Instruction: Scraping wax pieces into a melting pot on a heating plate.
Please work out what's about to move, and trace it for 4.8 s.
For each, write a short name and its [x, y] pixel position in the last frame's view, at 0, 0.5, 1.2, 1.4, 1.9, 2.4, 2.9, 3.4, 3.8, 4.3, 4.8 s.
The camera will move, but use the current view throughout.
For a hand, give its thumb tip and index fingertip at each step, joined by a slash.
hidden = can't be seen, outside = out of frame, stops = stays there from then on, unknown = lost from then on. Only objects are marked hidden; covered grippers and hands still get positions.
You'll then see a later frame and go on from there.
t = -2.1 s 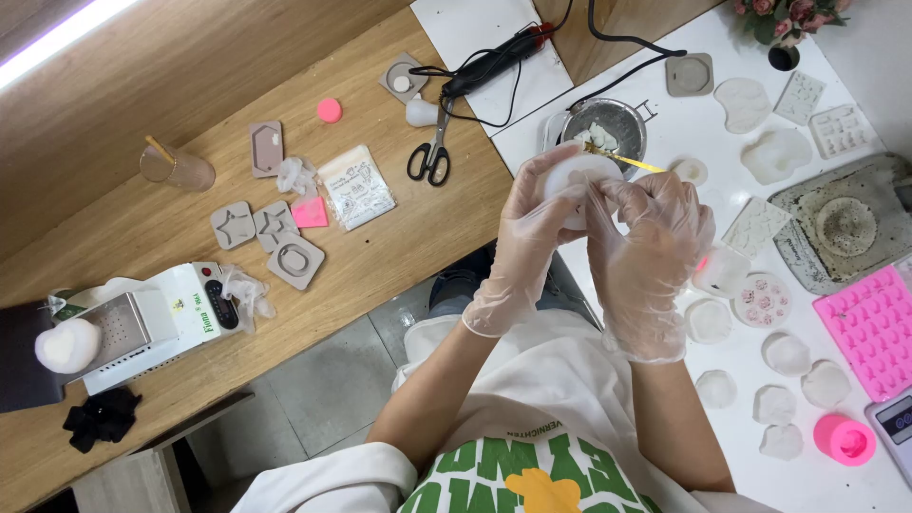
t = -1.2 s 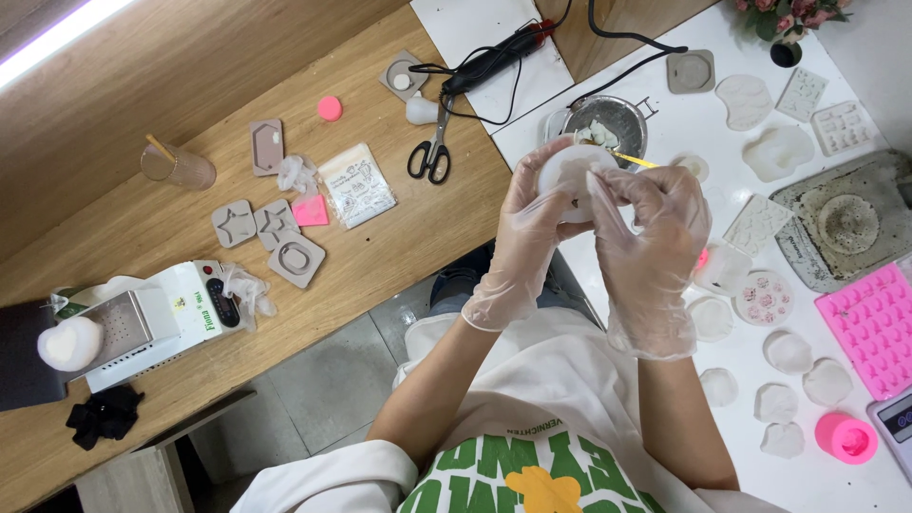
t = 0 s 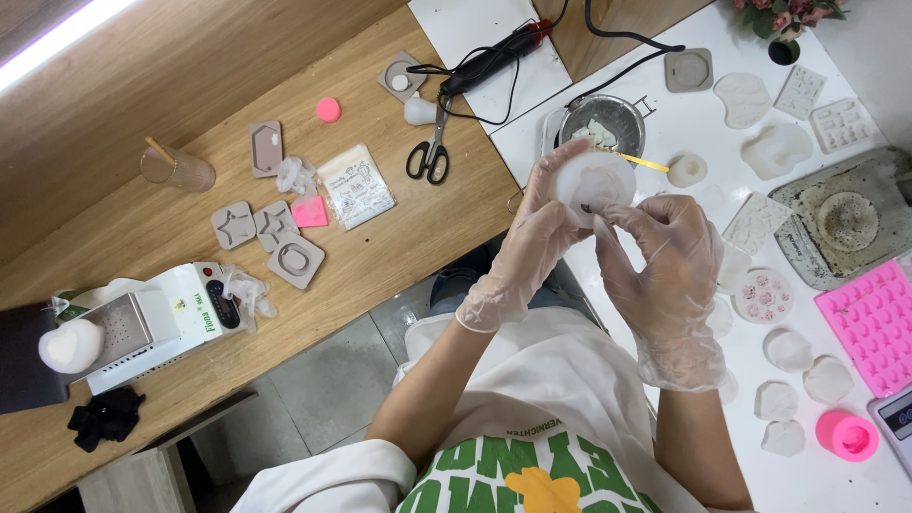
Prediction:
round translucent white silicone mold: [594, 188] [606, 204] [602, 211] [605, 218] [604, 220] [606, 212] [610, 207] [599, 186] [598, 183] [598, 192] [607, 203]
left hand: [572, 218]/[582, 134] [559, 233]/[604, 154] [574, 225]/[609, 160] [583, 232]/[615, 171] [578, 236]/[615, 173] [578, 222]/[605, 162] [583, 222]/[606, 159] [613, 209]/[583, 148] [595, 209]/[572, 146] [596, 194]/[575, 149] [605, 207]/[591, 158]
right hand: [604, 210]/[606, 209] [606, 227]/[623, 218] [646, 212]/[617, 195] [628, 218]/[608, 198] [611, 223]/[612, 204] [630, 224]/[641, 212] [632, 228]/[662, 210] [630, 216]/[629, 237] [615, 228]/[622, 230] [603, 235]/[608, 221] [604, 242]/[603, 229]

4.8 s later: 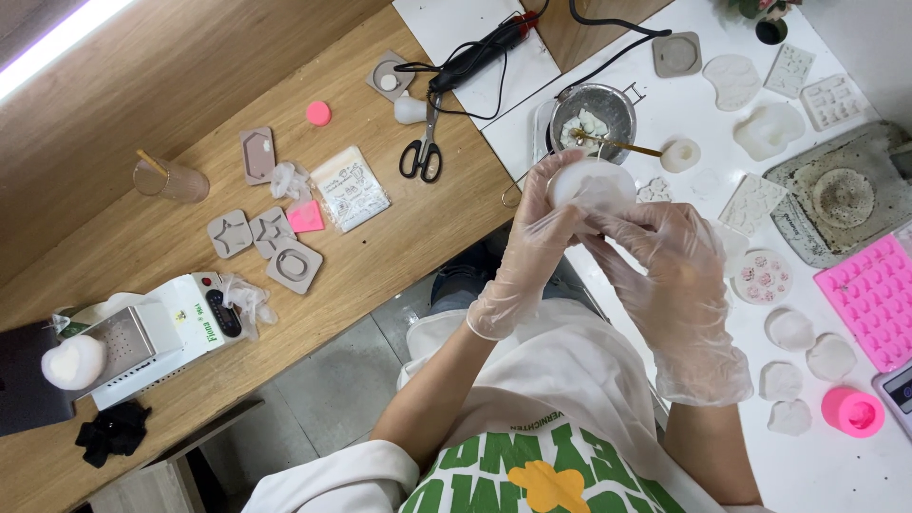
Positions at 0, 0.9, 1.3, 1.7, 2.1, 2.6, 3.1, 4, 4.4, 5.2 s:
left hand: [591, 197]/[574, 149] [576, 213]/[577, 145] [571, 214]/[568, 149] [584, 210]/[573, 144] [577, 211]/[578, 146] [570, 202]/[574, 150] [574, 208]/[579, 151] [579, 233]/[591, 163] [607, 229]/[600, 168] [603, 221]/[594, 157]
right hand: [593, 233]/[589, 220] [607, 209]/[616, 205] [583, 207]/[599, 215] [603, 219]/[619, 241] [664, 225]/[628, 227] [651, 223]/[621, 234] [610, 223]/[617, 251] [628, 215]/[644, 215] [586, 223]/[612, 214] [593, 221]/[615, 216]

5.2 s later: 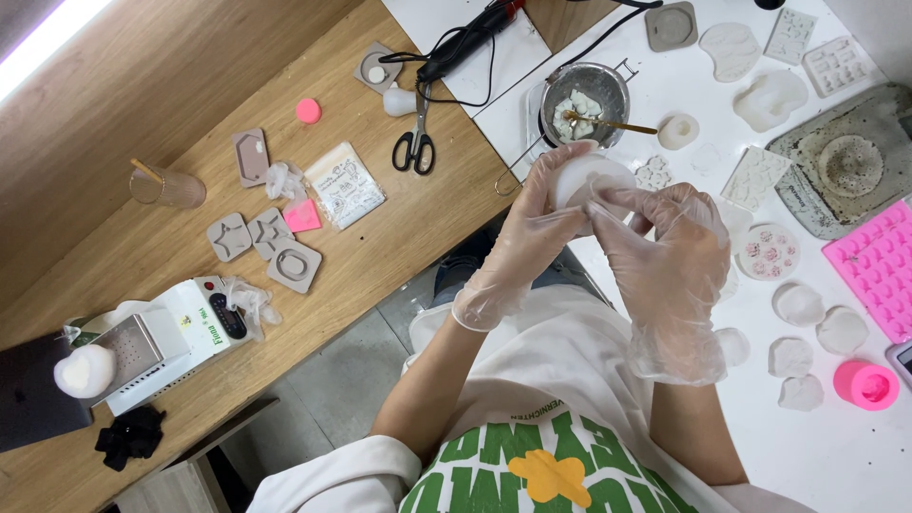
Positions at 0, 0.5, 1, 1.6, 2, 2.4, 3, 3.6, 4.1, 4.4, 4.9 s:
round translucent white silicone mold: [593, 191] [595, 191] [599, 193] [603, 196] [605, 208] [635, 230] [644, 249] [729, 151] [721, 146] stops
long gold spoon: [614, 124] [614, 124] [614, 124] [614, 124] [614, 124] [614, 124] [614, 124] [614, 124] [614, 124] [614, 124] [613, 105]
left hand: [595, 206]/[584, 139] [594, 206]/[586, 138] [595, 217]/[591, 147] [594, 226]/[602, 149] [580, 204]/[603, 162] [613, 212]/[630, 184] [616, 228]/[630, 204] [558, 251]/[561, 240] [570, 254]/[579, 245] [553, 242]/[569, 241] [506, 194]/[487, 186]
right hand: [585, 206]/[607, 200] [594, 202]/[613, 209] [610, 216]/[617, 200] [600, 218]/[621, 214] [609, 274]/[686, 151] [594, 251]/[682, 197] [601, 260]/[684, 206] [707, 166]/[771, 107] [719, 166]/[783, 107] [649, 160]/[673, 142] [634, 105]/[624, 102]

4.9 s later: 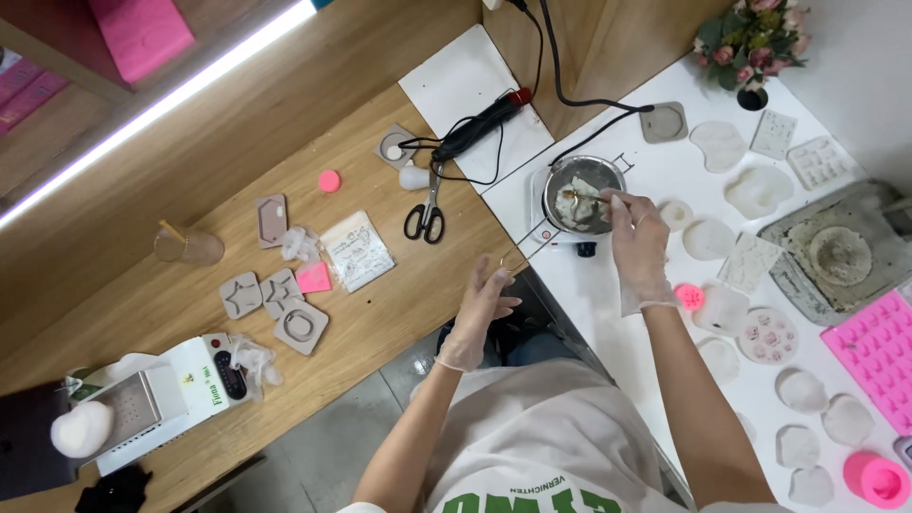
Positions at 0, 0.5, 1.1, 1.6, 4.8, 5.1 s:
long gold spoon: [597, 200] [595, 206] [589, 209] [586, 209] [590, 218] [596, 211]
left hand: [502, 271]/[483, 261] [526, 263]/[522, 224] [521, 258]/[522, 219] [522, 258]/[524, 223] outside [533, 255]/[511, 219]
right hand: [616, 200]/[607, 196] [608, 200]/[597, 207] [611, 193]/[600, 205] [605, 193]/[600, 202] [612, 226]/[602, 228] [622, 217]/[609, 220]

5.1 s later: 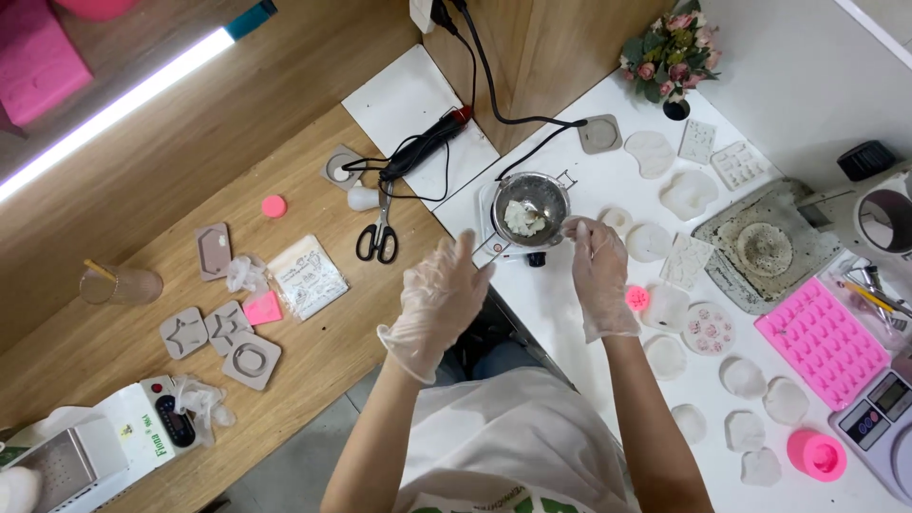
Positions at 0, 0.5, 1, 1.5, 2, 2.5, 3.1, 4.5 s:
long gold spoon: [553, 221] [554, 214] [543, 219] [537, 232] [560, 216] [556, 216] [544, 209] [536, 223]
left hand: [496, 268]/[472, 233] [488, 281]/[487, 240] [488, 277]/[488, 237] [479, 287]/[490, 239] [483, 285]/[488, 237] [483, 287]/[486, 238] [487, 278]/[486, 240] [485, 277]/[484, 238]
right hand: [579, 225]/[567, 228] [559, 230]/[555, 233] [553, 248]/[545, 235] [546, 251]/[540, 245] [565, 242]/[558, 226] [575, 218]/[556, 221] [558, 225]/[552, 212] [558, 248]/[543, 232]

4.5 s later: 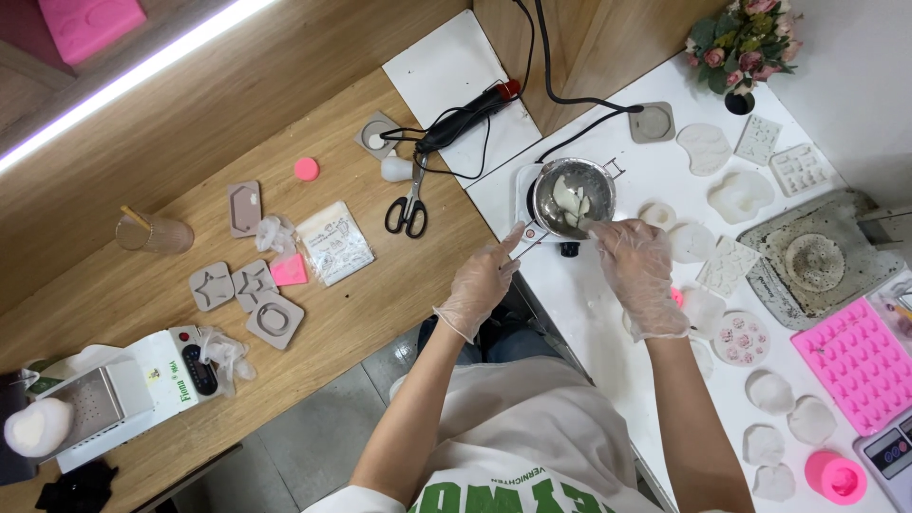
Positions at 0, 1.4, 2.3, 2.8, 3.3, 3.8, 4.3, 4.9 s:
left hand: [518, 266]/[522, 225] [522, 268]/[526, 227] [492, 283]/[469, 236] [421, 324]/[428, 331] [428, 338]/[438, 332] [528, 291]/[507, 235] [529, 273]/[527, 224] [526, 261]/[531, 222]
right hand: [600, 244]/[586, 226] [621, 229]/[609, 224] [633, 233]/[637, 227] [557, 238]/[552, 240] [508, 262]/[502, 260] [625, 240]/[668, 229] [614, 196]/[608, 193] [611, 189]/[598, 204]

